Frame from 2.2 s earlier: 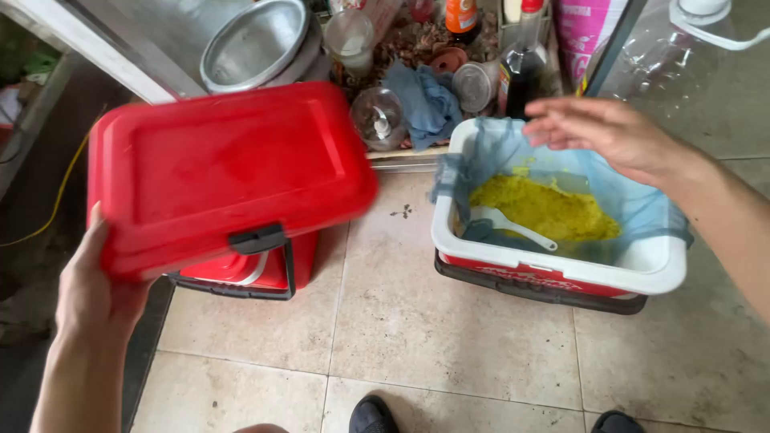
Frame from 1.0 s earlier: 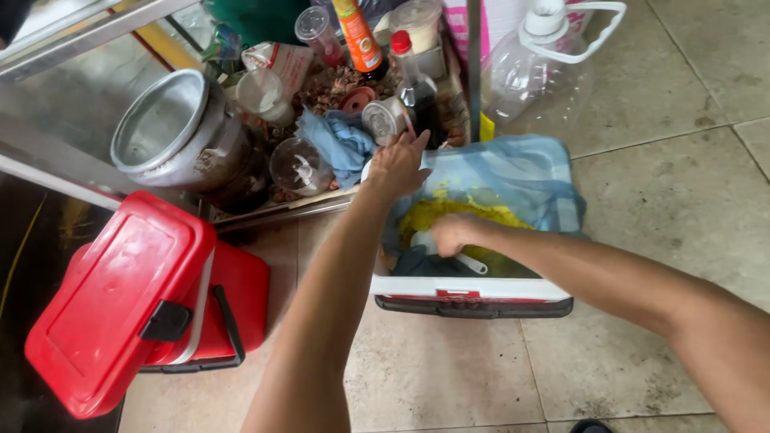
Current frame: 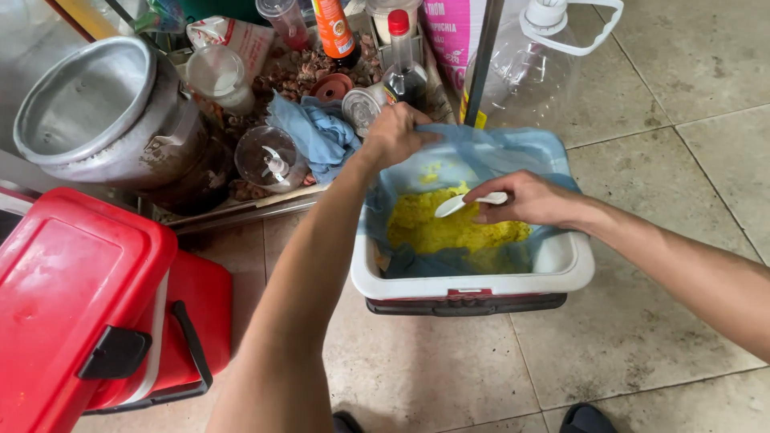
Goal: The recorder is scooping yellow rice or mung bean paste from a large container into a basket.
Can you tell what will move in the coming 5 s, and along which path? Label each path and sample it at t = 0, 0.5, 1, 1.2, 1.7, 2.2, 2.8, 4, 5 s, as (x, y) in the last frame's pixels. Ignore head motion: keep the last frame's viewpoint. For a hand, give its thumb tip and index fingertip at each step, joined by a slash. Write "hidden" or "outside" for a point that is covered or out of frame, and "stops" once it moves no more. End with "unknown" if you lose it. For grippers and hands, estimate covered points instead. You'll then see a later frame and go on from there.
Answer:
white plastic rice paddle: (469, 200) (439, 166) (429, 194) (436, 179) (470, 152) (474, 159) (476, 182) (521, 170) (481, 178)
blue mesh liner cloth: (469, 156) (446, 159) (462, 157) (451, 153) (470, 173) (477, 178) (460, 163) (486, 168) (491, 156)
left hand: (439, 144)/(437, 128) (457, 136)/(460, 124) (463, 138)/(464, 120) (452, 137)/(454, 123) (459, 137)/(461, 124) (467, 143)/(471, 123) (454, 136)/(459, 120) (475, 157)/(477, 145) (487, 151)/(495, 135)
right hand: (477, 224)/(465, 211) (461, 172)/(463, 146) (453, 191)/(440, 189) (450, 185)/(445, 183) (491, 154)/(487, 146) (484, 155)/(486, 143) (485, 180)/(489, 182) (535, 159)/(533, 163) (499, 175)/(511, 187)

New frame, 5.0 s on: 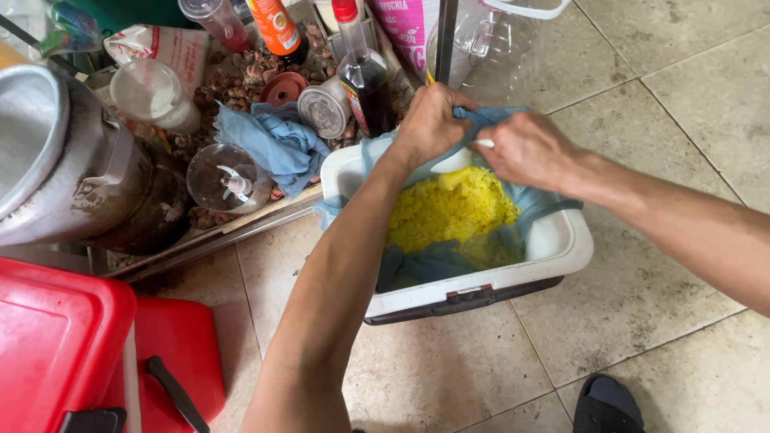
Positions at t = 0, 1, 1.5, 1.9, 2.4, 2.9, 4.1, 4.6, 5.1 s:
white plastic rice paddle: (466, 153) (495, 150) (478, 148) (494, 135) (506, 129) (519, 128) (499, 130) (503, 145) (500, 162)
blue mesh liner cloth: (469, 130) (470, 135) (468, 128) (458, 126) (449, 125) (488, 147) (462, 144) (479, 143) (477, 147)
left hand: (466, 124)/(471, 105) (467, 118)/(472, 99) (460, 109)/(465, 88) (443, 85)/(447, 63) (422, 93)/(424, 72) (476, 134)/(457, 127) (465, 108)/(456, 93) (496, 111)/(495, 101) (501, 108)/(501, 101)
right hand: (483, 148)/(496, 158) (520, 139)/(527, 144) (499, 150)/(513, 156) (512, 134)/(526, 137) (532, 130)/(529, 125) (541, 122)/(548, 124) (520, 132)/(529, 130) (539, 138)/(538, 150) (518, 163)/(536, 169)

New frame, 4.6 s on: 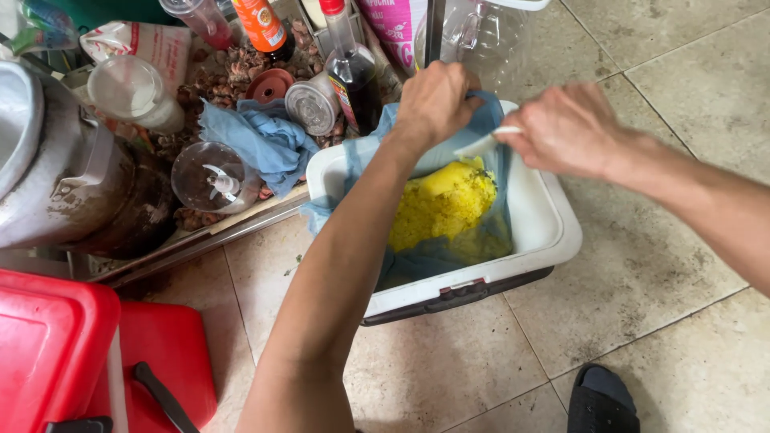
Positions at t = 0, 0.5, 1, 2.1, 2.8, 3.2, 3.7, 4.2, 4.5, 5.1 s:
white plastic rice paddle: (488, 140) (486, 157) (474, 131) (476, 145) (473, 161) (506, 120) (455, 123) (464, 59) (451, 33) (523, 35)
blue mesh liner cloth: (463, 138) (461, 142) (455, 119) (464, 123) (473, 124) (443, 136) (437, 132) (420, 135) (395, 114) (440, 126)
mass of yellow sticky rice: (443, 204) (434, 205) (433, 195) (437, 202) (435, 206) (430, 200) (434, 206) (431, 209) (424, 208) (440, 203)
left hand: (479, 104)/(479, 94) (483, 101)/(484, 95) (482, 65)/(482, 52) (499, 63)/(492, 53) (502, 46)/(496, 42) (475, 53)/(472, 45) (424, 157)/(421, 42) (325, 102)/(333, 106) outside/(296, 34) (324, 147)/(324, 136)
right hand: (523, 131)/(524, 143) (504, 158)/(523, 163) (483, 127)/(504, 130) (514, 145)/(501, 145) (508, 159)/(505, 169) (557, 125)/(560, 116) (482, 128)/(492, 133) (481, 93)/(487, 112) (465, 60)/(472, 76) (549, 64)/(544, 60)

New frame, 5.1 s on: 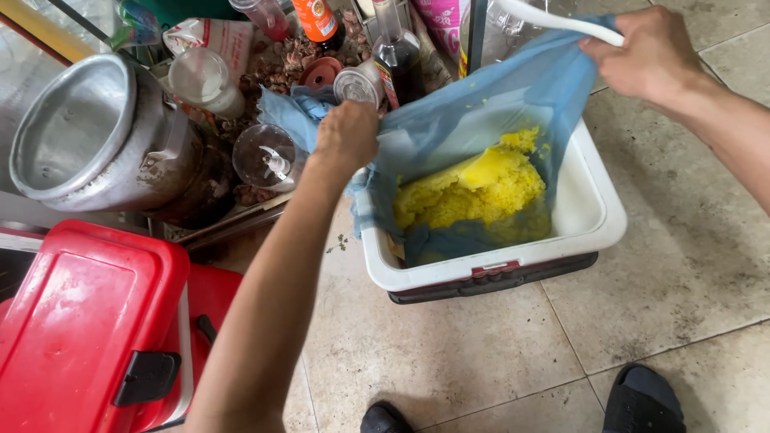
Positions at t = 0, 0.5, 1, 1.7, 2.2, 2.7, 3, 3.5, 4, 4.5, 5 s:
white plastic rice paddle: (563, 23) (527, 96) (418, 190) (449, 172) (490, 102) (538, 28) (532, 31) (462, 55) (464, 55) (461, 44) (532, 99)
blue mesh liner cloth: (475, 114) (460, 130) (442, 129) (451, 126) (474, 133) (493, 117) (460, 114) (452, 121) (491, 118) (484, 111) (495, 127)
mass of yellow sticky rice: (472, 189) (474, 193) (465, 203) (465, 203) (465, 203) (469, 195) (476, 197) (467, 198) (471, 200) (464, 202) (459, 199)
left hand: (363, 134)/(363, 124) (401, 82)/(396, 110) (422, 73)/(426, 100) (419, 59)/(423, 86) (448, 161)/(416, 99) (439, 91)/(437, 95) (377, 71)/(375, 78) (419, 121)/(399, 92) (464, 156)/(462, 109) (478, 135)/(462, 105) (461, 103)/(462, 92)
right hand: (589, 51)/(585, 47) (558, 117)/(591, 71) (435, 183)/(440, 183) (459, 162)/(471, 167) (530, 116)/(534, 101) (555, 76)/(558, 77) (573, 91)/(544, 50) (531, 69)/(520, 74) (533, 62)/(520, 65) (515, 64)/(504, 67) (600, 97)/(589, 100)

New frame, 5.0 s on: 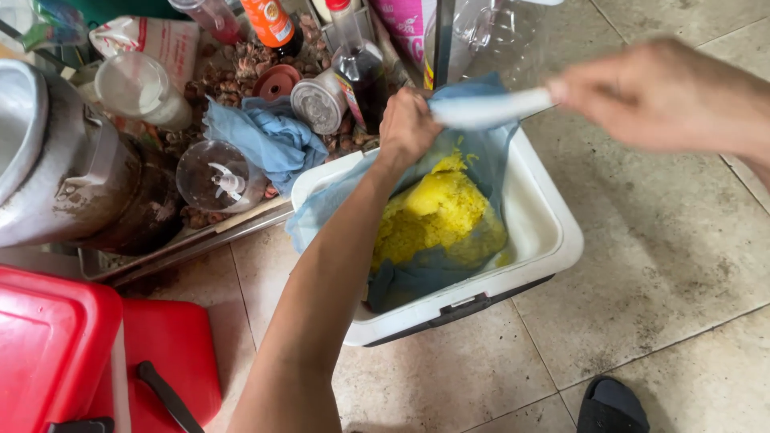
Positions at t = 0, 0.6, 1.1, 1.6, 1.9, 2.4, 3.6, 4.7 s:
white plastic rice paddle: (505, 107) (489, 150) (503, 136) (464, 151) (464, 143) (455, 156) (459, 144) (464, 153)
blue mesh liner cloth: (469, 135) (460, 128) (460, 122) (462, 119) (458, 121) (456, 127) (450, 121) (456, 126)
right hand: (573, 106)/(563, 108) (515, 144)/(534, 145) (525, 133)/(546, 149) (493, 143)/(488, 148) (484, 139)/(495, 146) (468, 149)/(481, 149) (472, 141)/(490, 144) (483, 156)/(491, 160)

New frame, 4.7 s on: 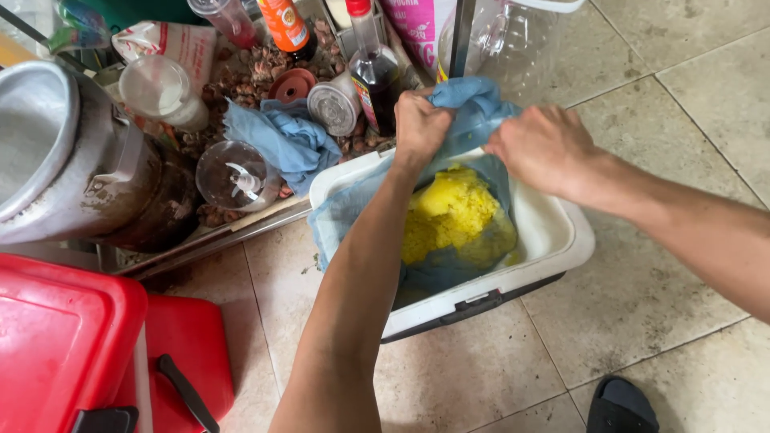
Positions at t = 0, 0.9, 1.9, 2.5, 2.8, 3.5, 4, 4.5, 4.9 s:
white plastic rice paddle: (474, 153) (476, 161) (470, 169) (460, 171) (485, 175) (502, 144) (467, 159) (484, 142) (488, 142)
blue mesh liner cloth: (467, 126) (470, 131) (472, 132) (465, 129) (441, 109) (448, 104) (447, 111) (438, 133) (438, 139)
mass of yellow sticky rice: (448, 214) (451, 214) (451, 217) (442, 214) (440, 205) (446, 198) (446, 202) (438, 204) (441, 212)
left hand: (453, 102)/(452, 93) (458, 100)/(458, 91) (464, 95)/(460, 90) (447, 96)/(441, 91) (429, 31)/(427, 35) (444, 29)/(441, 24) (447, 47)/(447, 55) (443, 158)/(414, 96) (438, 140)/(427, 131)
right hand: (494, 156)/(501, 160) (503, 160)/(507, 161) (504, 165)/(492, 154) (492, 175)/(480, 168) (524, 172)/(495, 169) (530, 151)/(523, 142) (488, 160)/(492, 160) (505, 142)/(503, 142) (510, 144)/(508, 139)

